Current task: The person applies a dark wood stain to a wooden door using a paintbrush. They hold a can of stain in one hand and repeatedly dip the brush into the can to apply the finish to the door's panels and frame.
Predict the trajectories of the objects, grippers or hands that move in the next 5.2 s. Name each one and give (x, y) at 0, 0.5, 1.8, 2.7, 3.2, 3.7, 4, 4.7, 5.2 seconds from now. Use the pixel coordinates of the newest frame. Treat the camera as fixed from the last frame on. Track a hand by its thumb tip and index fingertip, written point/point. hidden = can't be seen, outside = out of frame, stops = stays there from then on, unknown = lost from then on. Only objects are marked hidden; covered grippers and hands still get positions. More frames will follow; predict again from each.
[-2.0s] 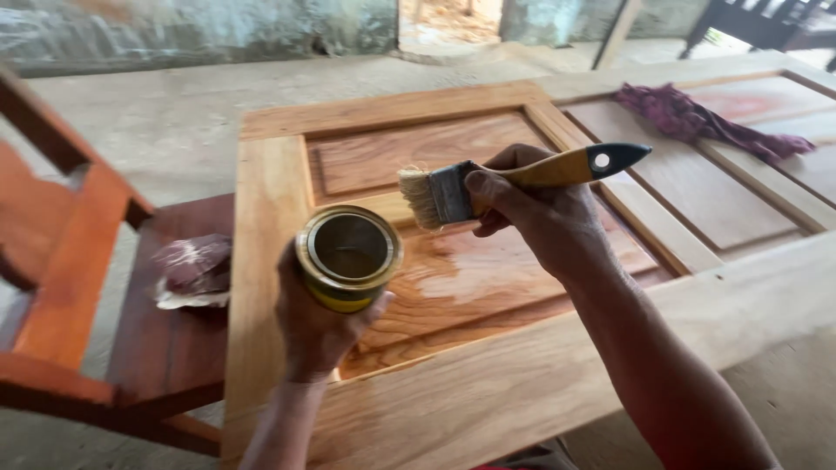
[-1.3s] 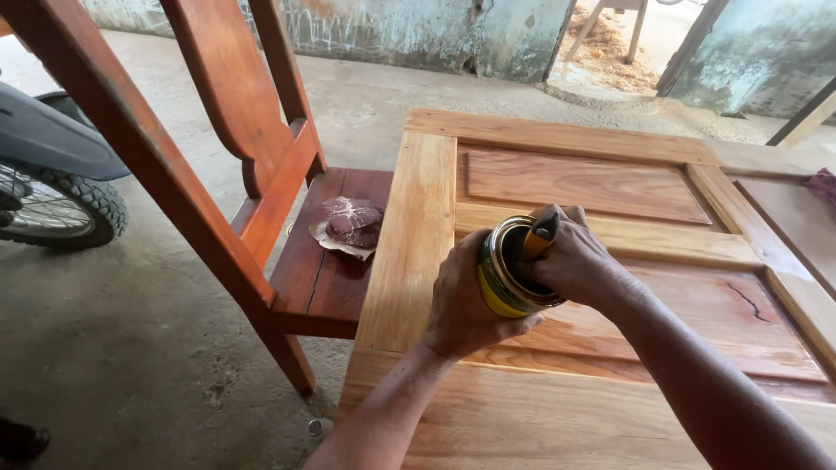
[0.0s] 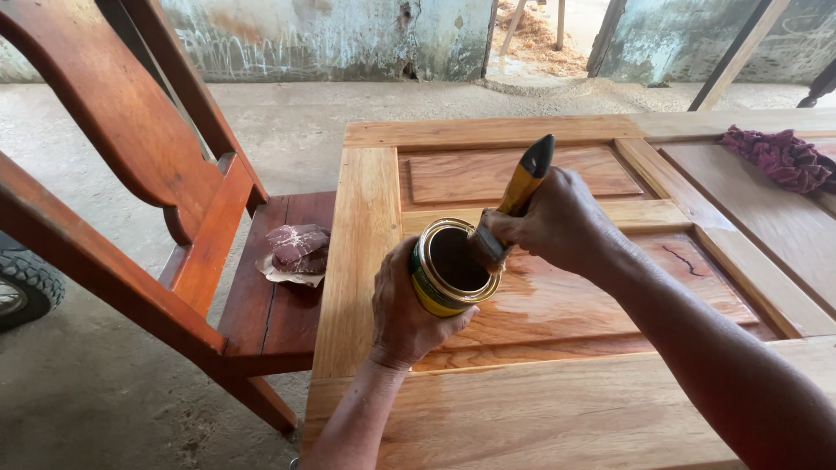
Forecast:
green and yellow stain can: (453, 269) (423, 251) (345, 241) stops
paintbrush with yellow handle: (512, 205) (575, 204) (506, 243) (683, 203) (662, 212) (643, 216) (723, 208) (610, 231) (598, 245)
left hand: (469, 308)/(416, 239) (454, 284)/(387, 228) (382, 254)/(312, 229) stops
right hand: (486, 220)/(510, 221) (551, 210)/(562, 216) (498, 246)/(512, 248) (671, 209)/(683, 209) (650, 219)/(665, 224) (629, 216)/(637, 220) (697, 211)/(716, 214) (608, 231)/(620, 237) (585, 245)/(594, 248)

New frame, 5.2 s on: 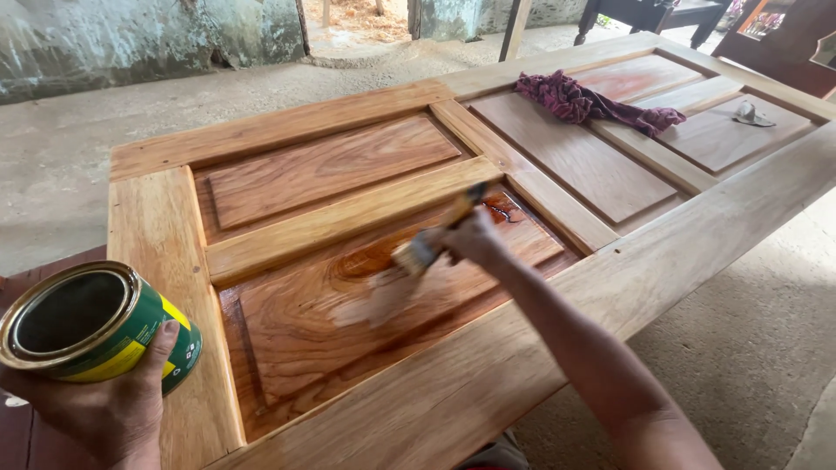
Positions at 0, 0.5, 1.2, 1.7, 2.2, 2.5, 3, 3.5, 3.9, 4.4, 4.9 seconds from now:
green and yellow stain can: (97, 329) (98, 329) (99, 326) (107, 326) (112, 322) (110, 324) (109, 326) (110, 325) (112, 323) (118, 323) (101, 320)
paintbrush with yellow handle: (440, 231) (544, 191) (458, 230) (512, 218) (527, 219) (542, 217) (429, 283) (545, 218) (552, 188) (566, 182) (470, 262)
left hand: (171, 329)/(36, 331) (170, 331)/(40, 332) (170, 331)/(56, 326) (174, 329)/(98, 318) (175, 328)/(104, 316) (174, 328)/(107, 318) (167, 331)/(116, 322) (170, 330)/(119, 319) (165, 327)/(122, 322) (169, 326)/(128, 319) (170, 327)/(91, 318)
right hand: (428, 235)/(439, 234) (524, 197)/(535, 204) (447, 238)/(461, 235) (496, 220)/(506, 221) (517, 225)/(531, 225) (529, 222)/(542, 227) (426, 274)/(442, 281) (531, 220)/(541, 220) (537, 189)/(545, 192) (546, 185)/(560, 188) (462, 255)/(478, 263)

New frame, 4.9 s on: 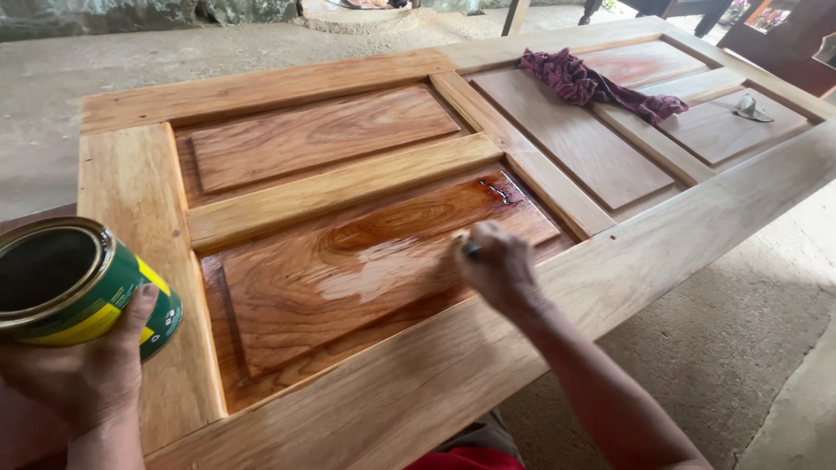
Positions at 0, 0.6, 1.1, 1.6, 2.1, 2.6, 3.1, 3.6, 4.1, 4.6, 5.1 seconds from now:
green and yellow stain can: (76, 287) (63, 299) (72, 295) (70, 302) stops
paintbrush with yellow handle: (466, 245) (452, 256) (355, 305) (428, 251) (336, 271) (452, 224) (461, 233) (480, 232) (409, 270) (475, 218) (367, 234)
left hand: (151, 298)/(65, 285) (148, 303)/outside (160, 303)/outside (156, 301)/outside (158, 302)/outside (153, 304)/outside (157, 303)/outside (155, 306)/outside (154, 308)/outside (159, 305)/outside (154, 303)/outside
right hand: (458, 239)/(475, 248) (432, 260)/(439, 257) (344, 308)/(366, 302) (417, 276)/(429, 261) (324, 292)/(352, 279) (435, 227)/(447, 235) (448, 239)/(467, 244) (460, 236)/(467, 237) (395, 288)/(411, 277) (455, 239)/(467, 224) (352, 242)/(362, 241)

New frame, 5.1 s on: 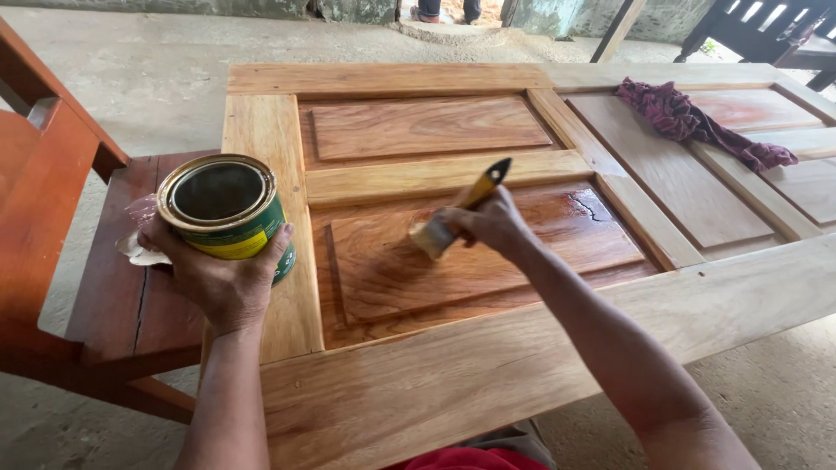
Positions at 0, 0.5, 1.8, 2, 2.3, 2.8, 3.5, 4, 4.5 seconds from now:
paintbrush with yellow handle: (460, 209) (473, 208) (371, 202) (397, 189) (433, 222) (480, 221) (392, 307) (526, 286) (384, 313)
left hand: (285, 229)/(167, 206) (287, 226)/(178, 205) (283, 230)/(172, 203) (284, 230)/(173, 201) (285, 228)/(170, 199) (289, 228)/(175, 203) (290, 226)/(176, 202) (294, 223)/(187, 202) (292, 222)/(186, 199)
right hand: (445, 213)/(453, 215) (463, 220)/(476, 224) (355, 203)/(365, 209) (378, 199)/(393, 204) (414, 223)/(428, 223) (463, 225)/(474, 226) (382, 326)/(386, 312) (517, 305)/(522, 291) (375, 329)/(394, 317)

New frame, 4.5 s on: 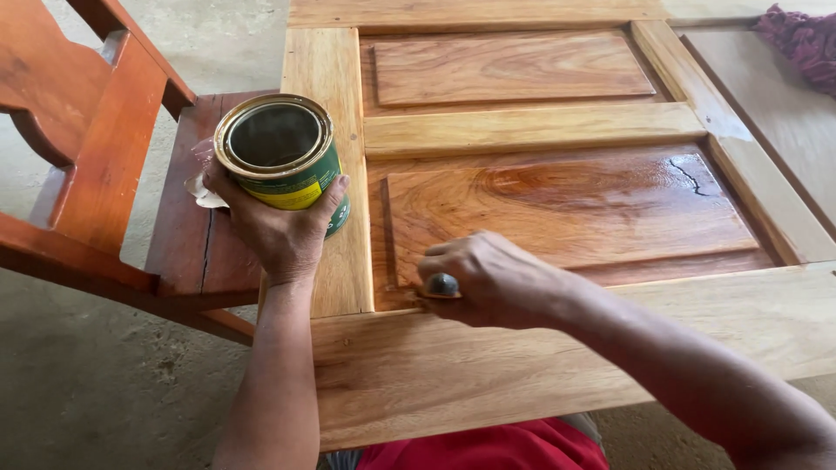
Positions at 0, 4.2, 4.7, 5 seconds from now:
paintbrush with yellow handle: (435, 289) outside (631, 292) (764, 253)
right hand: (424, 305)/(446, 294) (800, 230)/(826, 238) (640, 289)/(650, 282) (738, 249)/(741, 257)

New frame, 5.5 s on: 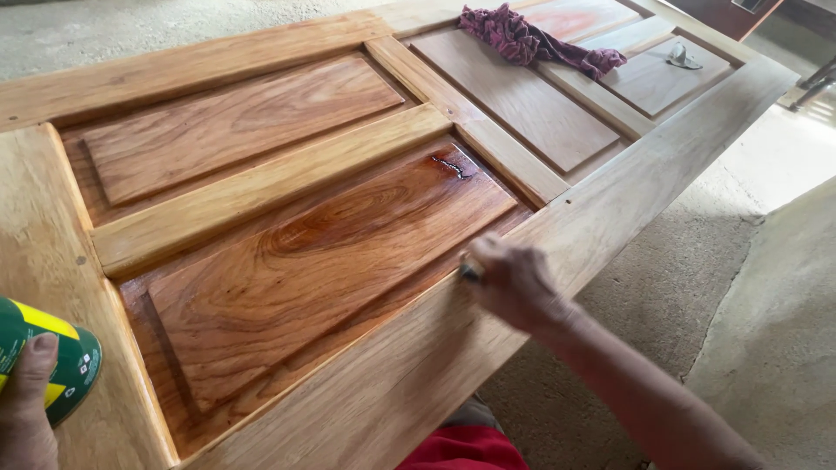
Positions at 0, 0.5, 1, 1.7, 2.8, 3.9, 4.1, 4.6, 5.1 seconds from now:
green and yellow stain can: (39, 356) outside outside outside hidden hidden hidden hidden hidden
paintbrush with yellow handle: (469, 268) (408, 318) (464, 306) (394, 341) outside outside outside outside outside
left hand: (53, 341)/(28, 332) (52, 345)/outside (50, 363)/outside (22, 353)/outside unknown
right hand: (468, 267)/(476, 266) (385, 334)/(389, 327) (437, 327)/(451, 322) (368, 358)/(378, 352) outside outside outside outside outside

